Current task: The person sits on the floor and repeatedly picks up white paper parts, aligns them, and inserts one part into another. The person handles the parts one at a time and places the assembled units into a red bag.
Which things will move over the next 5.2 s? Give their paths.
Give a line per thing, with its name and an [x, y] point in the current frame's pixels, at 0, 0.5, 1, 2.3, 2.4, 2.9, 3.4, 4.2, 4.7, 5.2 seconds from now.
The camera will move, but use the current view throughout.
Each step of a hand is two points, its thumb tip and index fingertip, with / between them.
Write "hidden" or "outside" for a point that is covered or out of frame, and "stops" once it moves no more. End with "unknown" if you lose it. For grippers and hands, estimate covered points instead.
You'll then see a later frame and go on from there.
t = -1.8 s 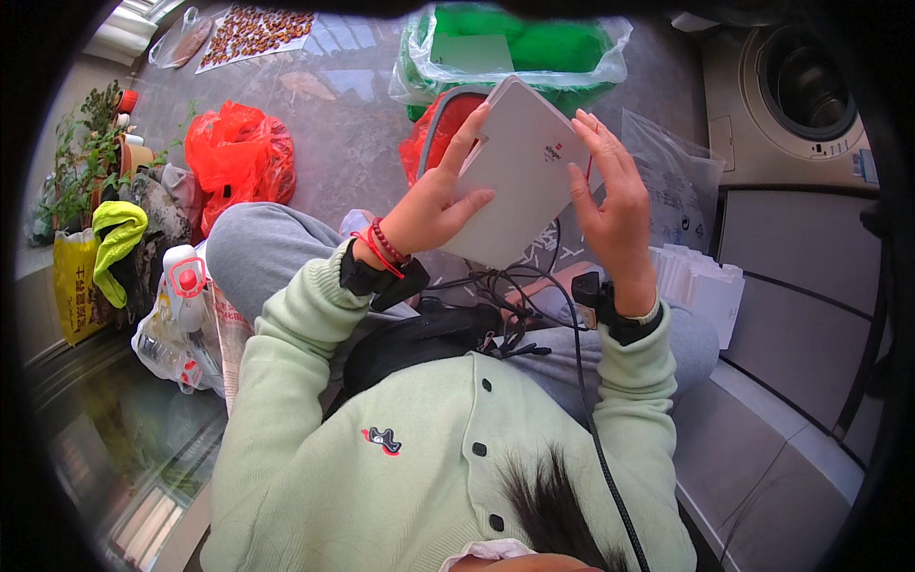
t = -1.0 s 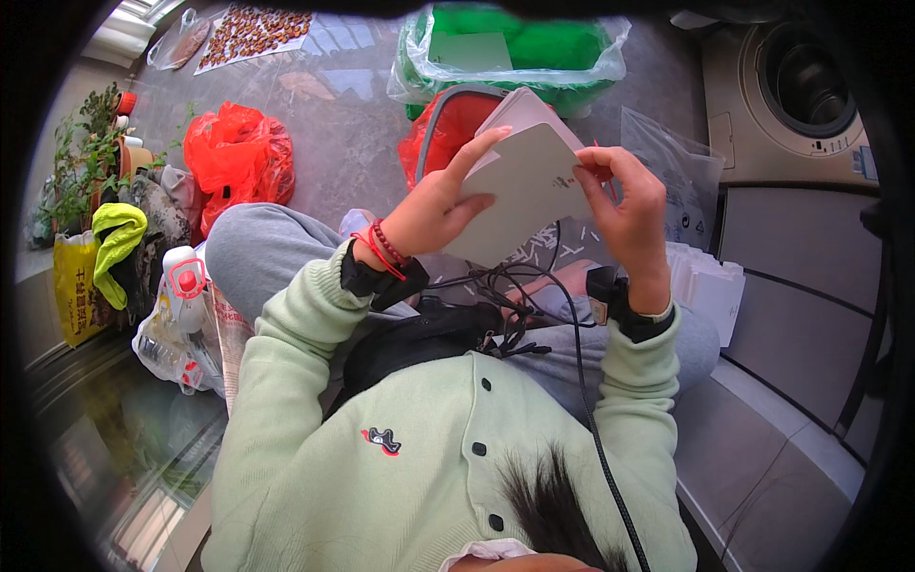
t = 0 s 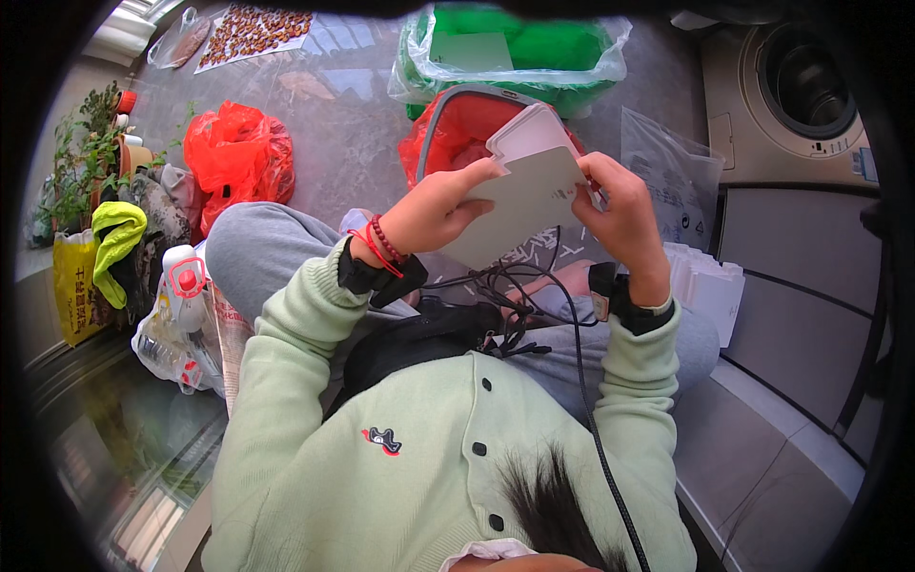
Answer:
stack of white paper cards: [518, 186] [516, 184] [495, 158] [513, 183] [510, 185] [513, 179] [516, 187] [513, 178] stops
white card with logo: [520, 200] [518, 200] [498, 164] [516, 185] [513, 187] [515, 182] [519, 189] [516, 178] stops
left hand: [488, 207]/[501, 184] [482, 206]/[501, 178] [463, 172]/[468, 137] [499, 201]/[502, 158] [500, 201]/[502, 158] [501, 196]/[503, 154] [503, 208]/[509, 159] [490, 188]/[493, 140] stops
right hand: [577, 194]/[572, 172] [581, 188]/[578, 170] [611, 161]/[611, 144] [521, 174]/[530, 173] [520, 177]/[527, 176] [531, 171]/[543, 173] [534, 167]/[548, 172] [565, 165]/[577, 171] [575, 172]/[590, 176] [572, 168]/[586, 175]

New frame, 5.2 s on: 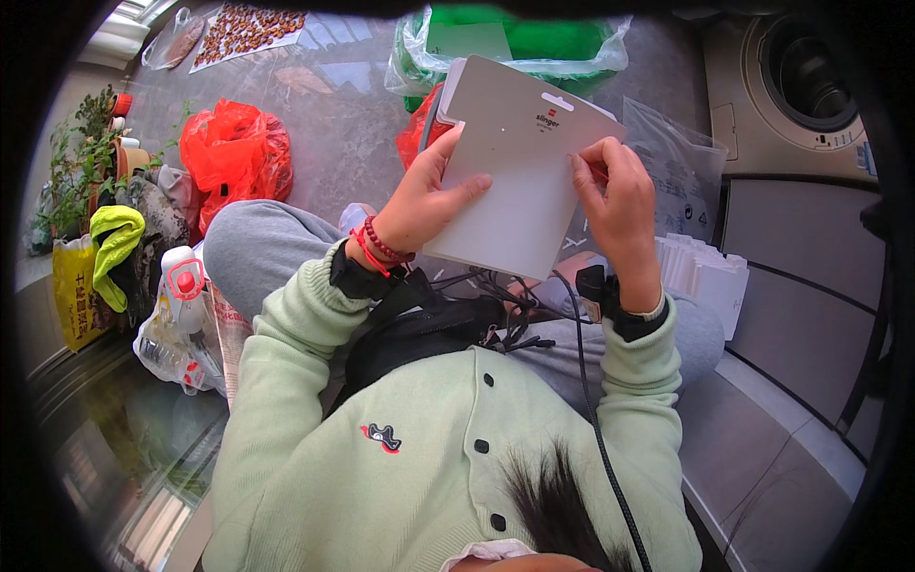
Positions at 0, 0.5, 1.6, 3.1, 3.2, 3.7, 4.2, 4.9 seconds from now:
stack of white paper cards: [510, 167] [508, 157] [509, 149] hidden hidden [509, 160] [507, 156] [463, 113]
white card with logo: [515, 167] [510, 157] [514, 150] [518, 164] [518, 163] [516, 157] [512, 155] [561, 138]
left hand: [489, 182]/[493, 134] [480, 170]/[479, 125] [477, 169]/[476, 128] unknown
right hand: [574, 161]/[589, 168] [572, 160]/[582, 164] [576, 156]/[589, 160] [579, 180]/[577, 180] [579, 178]/[578, 178] [569, 178]/[570, 180] [572, 175]/[574, 176] [611, 151]/[616, 156]

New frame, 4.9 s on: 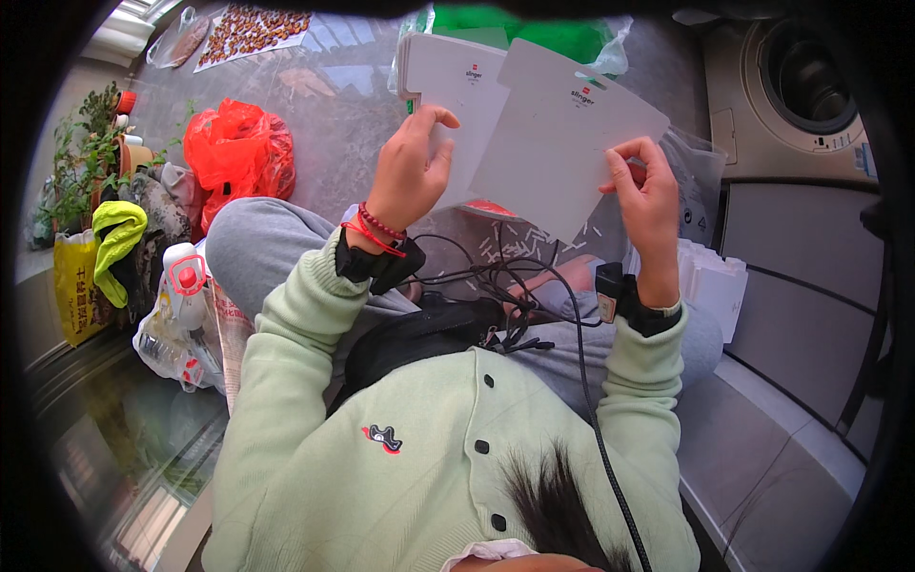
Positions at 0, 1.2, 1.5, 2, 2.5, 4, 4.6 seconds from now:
stack of white paper cards: [465, 114] [522, 144] [535, 150] [528, 118] [546, 141] [520, 136] [509, 142]
white card with logo: [560, 140] [619, 142] hidden hidden hidden hidden hidden
white card with logo: [466, 116] [522, 144] [535, 150] [528, 118] [546, 141] [523, 145] [512, 158]
left hand: [448, 144]/[447, 122] [479, 155]/[467, 91] [498, 164]/[466, 76] [493, 144]/[477, 41] [507, 179]/[515, 96] [481, 174]/[475, 110] [472, 177]/[482, 143]
right hand: [610, 152]/[614, 157] [609, 176]/[611, 179] [595, 186]/[597, 187] [640, 98]/[646, 99] [604, 100]/[607, 101] [605, 115]/[607, 114] [579, 136]/[576, 125]

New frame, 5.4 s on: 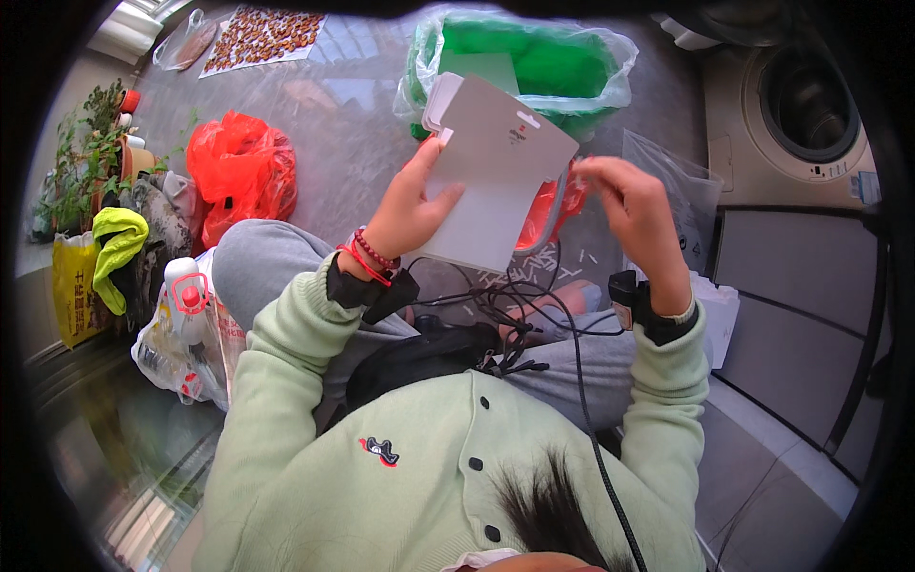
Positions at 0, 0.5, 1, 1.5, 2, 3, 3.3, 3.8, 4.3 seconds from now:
stack of white paper cards: [492, 172] [518, 201] [513, 205] [515, 200] [518, 206] [520, 192] stops
white card with logo: [495, 174] [519, 202] [516, 206] [517, 201] [520, 207] [522, 192] stops
left hand: [462, 189]/[462, 149] [497, 216]/[504, 169] [500, 221]/[508, 170] [499, 217]/[501, 165] [504, 223]/[513, 178] [495, 207]/[502, 159] [496, 208]/[502, 162] [494, 206]/[501, 161] [491, 202]/[497, 158]
right hand: [598, 178]/[584, 168] [529, 186]/[532, 179] [528, 188]/[536, 185] [538, 187]/[548, 185] [543, 179]/[554, 181] [584, 185]/[596, 184] [585, 190]/[595, 188] [583, 192]/[592, 189] [578, 197]/[588, 196]

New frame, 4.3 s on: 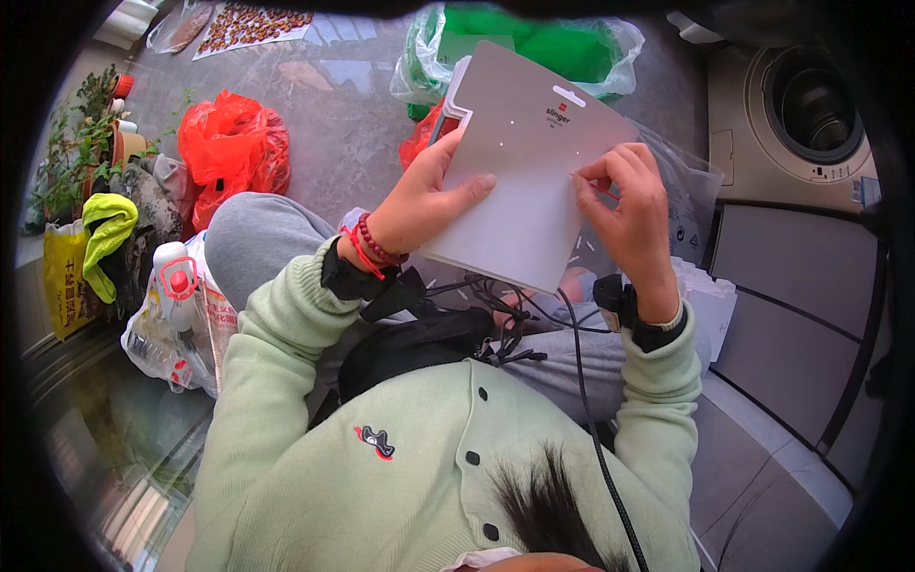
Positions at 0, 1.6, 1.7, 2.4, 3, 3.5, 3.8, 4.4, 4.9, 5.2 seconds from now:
stack of white paper cards: [519, 170] [519, 162] [519, 162] [502, 157] [463, 110] [507, 141] [517, 147] [527, 169] [527, 191] [527, 194]
white card with logo: [526, 167] [527, 159] [527, 159] [543, 161] [557, 179] [603, 173] hidden hidden hidden hidden
white card with logo: hidden hidden hidden hidden [464, 112] [507, 141] [517, 147] [527, 169] [527, 191] [527, 194]
left hand: [493, 183]/[499, 138] [487, 168]/[487, 137] [487, 168]/[488, 137] [486, 166]/[489, 134] [435, 140]/[442, 112] [468, 155]/[447, 84] [478, 164]/[461, 91] [481, 192]/[492, 103] [490, 214]/[518, 137] [491, 217]/[523, 142]
right hand: [583, 182]/[593, 180] [589, 178]/[587, 176] [589, 179]/[586, 175] [616, 159]/[612, 161] [609, 163]/[608, 168] [624, 164]/[620, 166] [596, 194]/[596, 193] [581, 175]/[590, 171] [565, 186]/[572, 185] [564, 186]/[571, 184]

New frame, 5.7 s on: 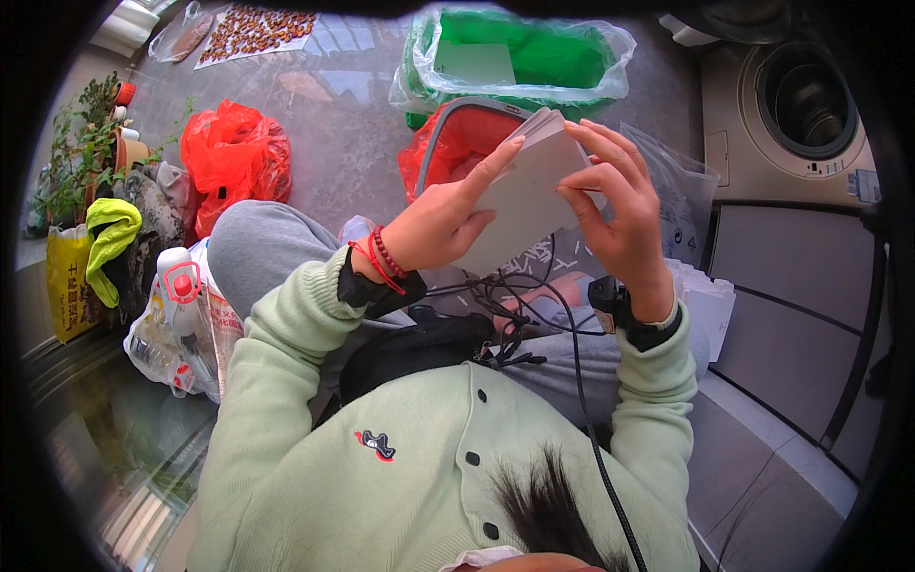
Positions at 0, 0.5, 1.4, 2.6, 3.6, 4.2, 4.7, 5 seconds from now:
stack of white paper cards: [520, 193] [523, 178] [509, 162] [490, 135] [517, 156] [526, 190] stops
white card with logo: [522, 197] [526, 197] [516, 169] [635, 132] hidden hidden hidden hidden
left hand: [486, 218]/[512, 141] [481, 207]/[499, 175] [471, 182]/[477, 151] [453, 141]/[422, 83] [479, 180]/[449, 93] [488, 214]/[505, 132] [498, 222]/[515, 145] [493, 220]/[512, 143]
right hand: [566, 185]/[574, 183] [600, 175]/[594, 165] [625, 160]/[617, 141] [676, 147]/[670, 146] [640, 148]/[636, 127] [576, 162]/[572, 132] [573, 160]/[573, 136] [576, 166]/[585, 155]

